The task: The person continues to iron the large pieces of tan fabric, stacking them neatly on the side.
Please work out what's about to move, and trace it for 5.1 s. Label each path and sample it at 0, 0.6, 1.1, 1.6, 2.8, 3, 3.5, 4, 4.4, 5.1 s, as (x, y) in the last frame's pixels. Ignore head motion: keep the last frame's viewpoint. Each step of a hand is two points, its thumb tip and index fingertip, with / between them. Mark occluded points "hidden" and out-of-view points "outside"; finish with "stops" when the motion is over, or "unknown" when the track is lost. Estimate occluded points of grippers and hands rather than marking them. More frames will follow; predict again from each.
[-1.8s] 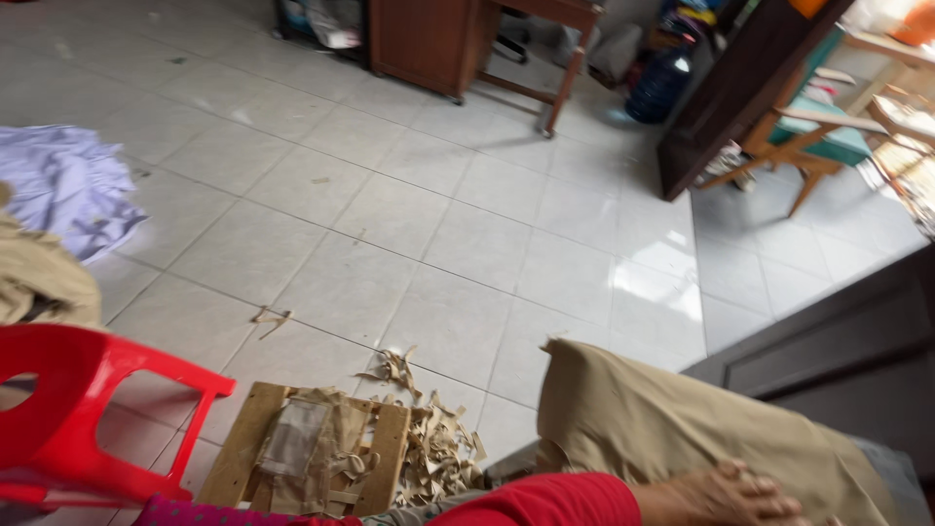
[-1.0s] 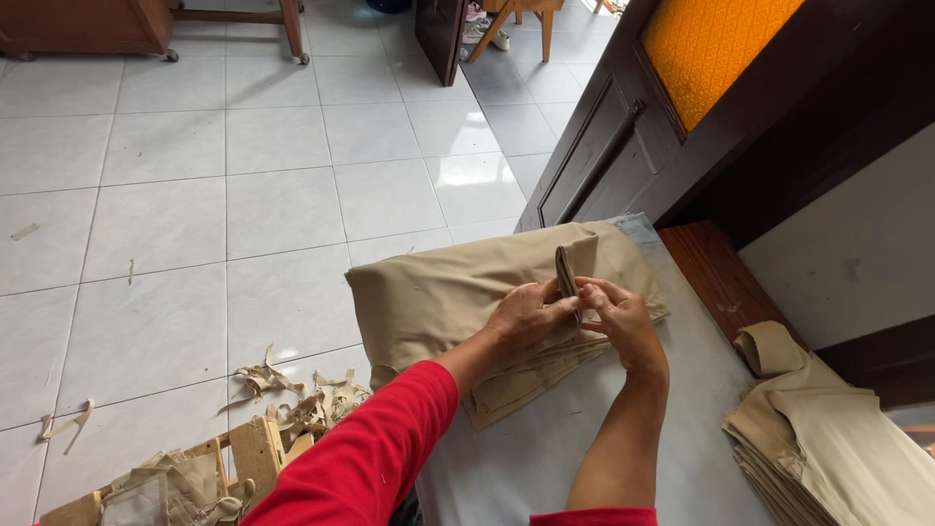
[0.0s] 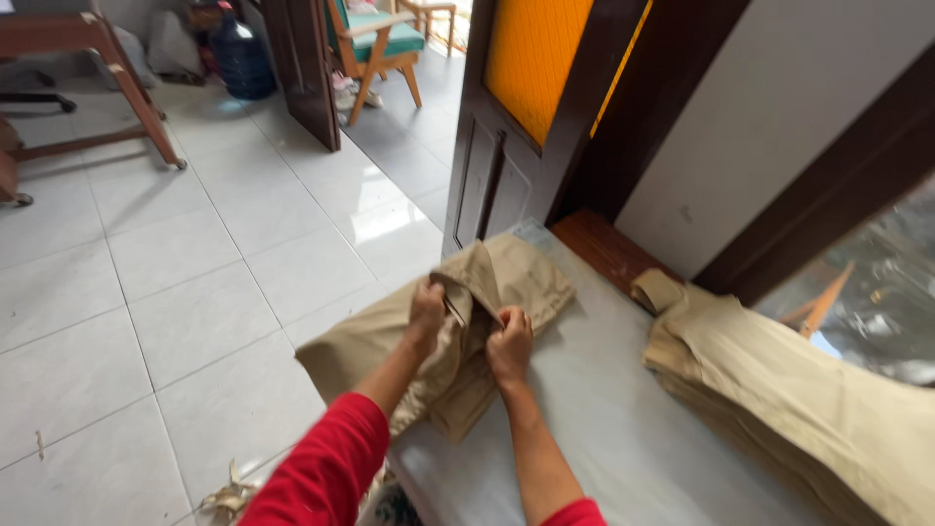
tan fabric garment panel: (424, 329) (331, 366) (474, 510) (535, 496) outside outside outside outside outside (914, 472)
left hand: (443, 298)/(448, 289) (215, 155)/(244, 155) (393, 294)/(396, 302) outside outside outside outside (357, 511)/(350, 518) outside (617, 230)/(633, 226)
right hand: (502, 333)/(502, 322) (481, 411)/(471, 407) outside outside outside outside outside outside outside unknown

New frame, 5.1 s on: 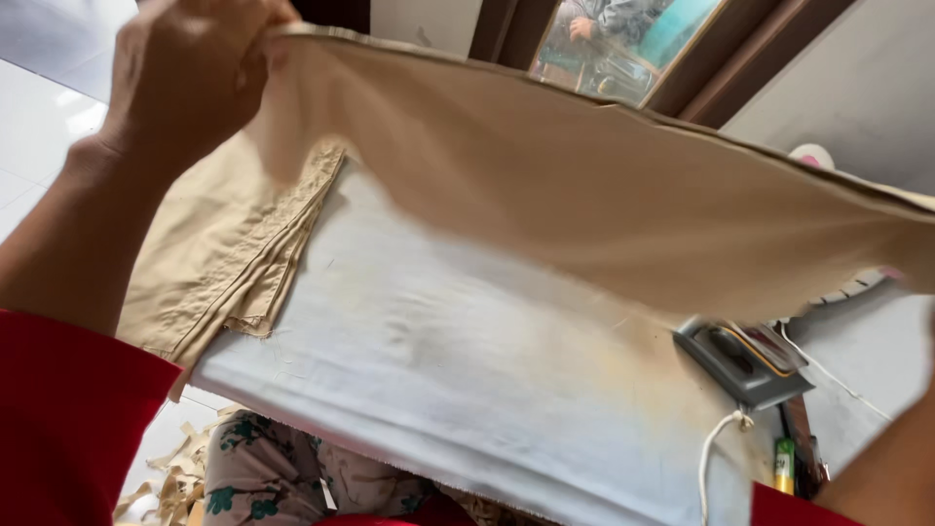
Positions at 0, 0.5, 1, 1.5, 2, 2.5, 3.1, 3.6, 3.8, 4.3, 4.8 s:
tan fabric garment panel: (570, 190) (476, 292) (451, 319) (454, 326) (463, 315) (459, 310) (482, 324) (468, 320) (449, 302) stops
grey and chrome clothes iron: (745, 358) (745, 358) (745, 358) (745, 358) (751, 343) (781, 356) (781, 356) (781, 356) (781, 356) (781, 356) (770, 338)
left hand: (263, 41)/(282, 34) (316, 309)/(341, 301) (250, 381)/(301, 344) (515, 440)/(524, 406) (539, 444)/(557, 405) (543, 445)/(560, 406) (446, 315)/(436, 279) (419, 297)/(403, 262) (523, 403)/(537, 372) (469, 394)/(461, 341) (446, 377)/(430, 323)

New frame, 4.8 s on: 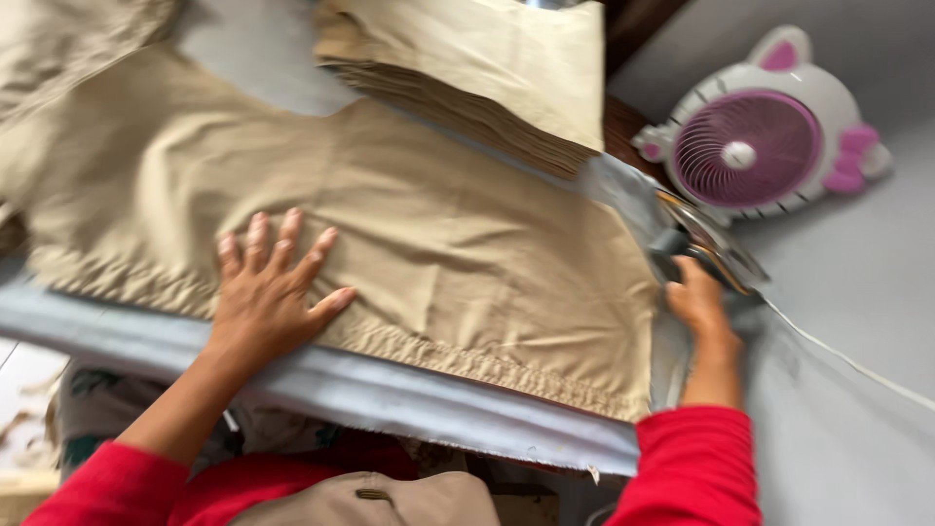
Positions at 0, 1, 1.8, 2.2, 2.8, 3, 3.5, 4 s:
grey and chrome clothes iron: (709, 256) (283, 358) (104, 343) (102, 326) (111, 319) (109, 334) (102, 335) (216, 369)
left hand: (353, 303)/(334, 238) (150, 220)/(136, 165) (37, 163)/(61, 149) (29, 155)/(47, 137) outside (15, 159)/(4, 127) (77, 194)/(10, 124) (87, 196)/(12, 124)
right hand: (674, 291)/(673, 259) (296, 349)/(344, 318) (121, 315)/(205, 274) (105, 294)/(190, 254) (85, 254)/(173, 242) (75, 264)/(166, 258) (62, 262)/(171, 254) (210, 306)/(284, 292)

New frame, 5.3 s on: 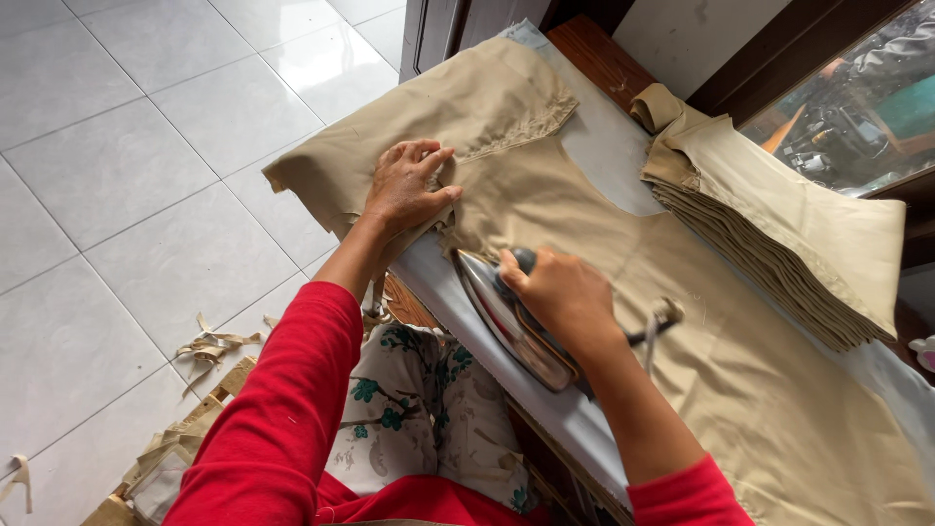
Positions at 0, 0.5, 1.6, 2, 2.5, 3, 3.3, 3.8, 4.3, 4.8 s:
grey and chrome clothes iron: (526, 317) (618, 408) (700, 503) (612, 389) outside outside (689, 448) (703, 451) (752, 522) (664, 461)
left hand: (465, 200)/(457, 155) (463, 219)/(462, 189) (460, 231)/(437, 236) (465, 231)/(443, 226) (447, 226)/(427, 220) unknown
right hand: (498, 264)/(537, 290) (602, 369)/(629, 383) (702, 477)/(737, 511) (592, 351)/(619, 370) outside outside (658, 409)/(690, 432) (698, 419)/(712, 439) (762, 492)/outside (670, 427)/(693, 438)

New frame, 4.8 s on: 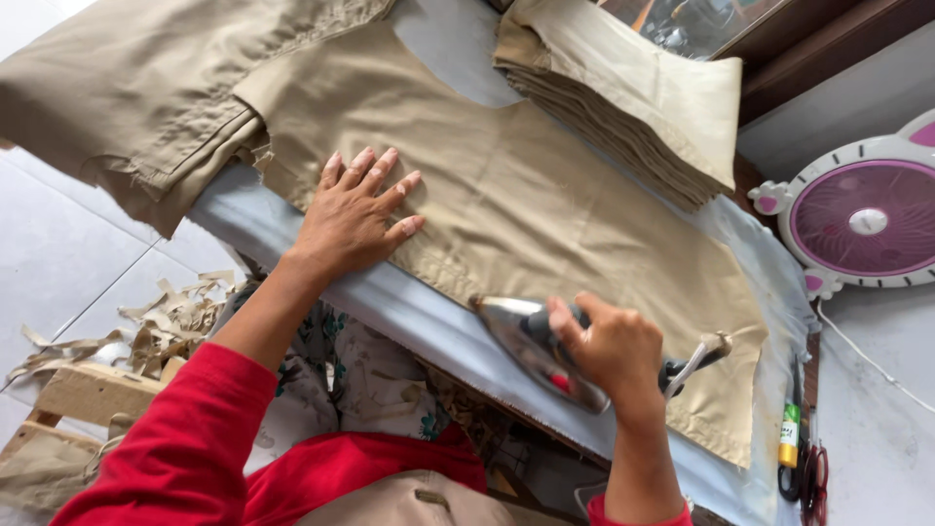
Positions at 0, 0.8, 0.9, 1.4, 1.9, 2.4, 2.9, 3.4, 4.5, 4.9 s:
grey and chrome clothes iron: (552, 348) (478, 290) (460, 300) (495, 326) (426, 283) (430, 284) (417, 273) (347, 223) (415, 276) (525, 332)
left hand: (426, 227)/(419, 186) (352, 155)/(340, 109) (343, 150)/(339, 107) (325, 137)/(331, 107) (318, 119)/(311, 91) (313, 104)/(310, 86) (276, 78)/(285, 75) (226, 51)/(251, 51) (312, 133)/(281, 71) (301, 131)/(277, 73)
right hand: (551, 315)/(577, 319) (475, 243)/(509, 269) (454, 252)/(492, 264) (493, 288)/(531, 309) (410, 233)/(464, 247) (407, 228)/(463, 250) (385, 214)/(446, 236) (290, 149)/(361, 181) (367, 216)/(420, 241) (514, 289)/(542, 309)

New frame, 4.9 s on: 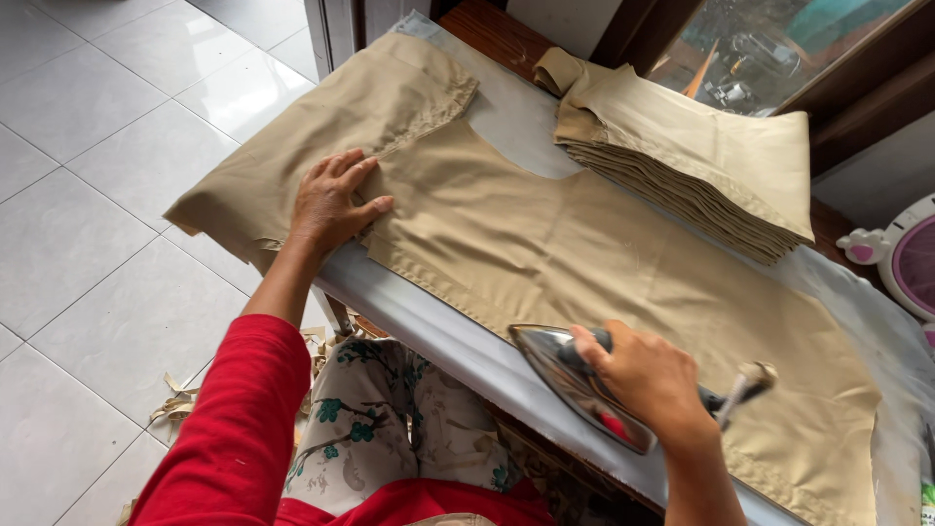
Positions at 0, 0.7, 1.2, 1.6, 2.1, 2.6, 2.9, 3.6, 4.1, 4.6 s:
grey and chrome clothes iron: (589, 383) (666, 404) (751, 451) (755, 425) (818, 486) (800, 484) (806, 450) (825, 463) (745, 443) (685, 407)
right hand: (576, 341)/(605, 362) (635, 371)/(659, 395) (745, 419)/(769, 455) (754, 393)/(782, 425) (832, 458)/(850, 494) (804, 457)/(827, 485) (820, 414)/(824, 441) (849, 427)/(856, 464) (738, 406)/(757, 434) (674, 371)/(693, 387)

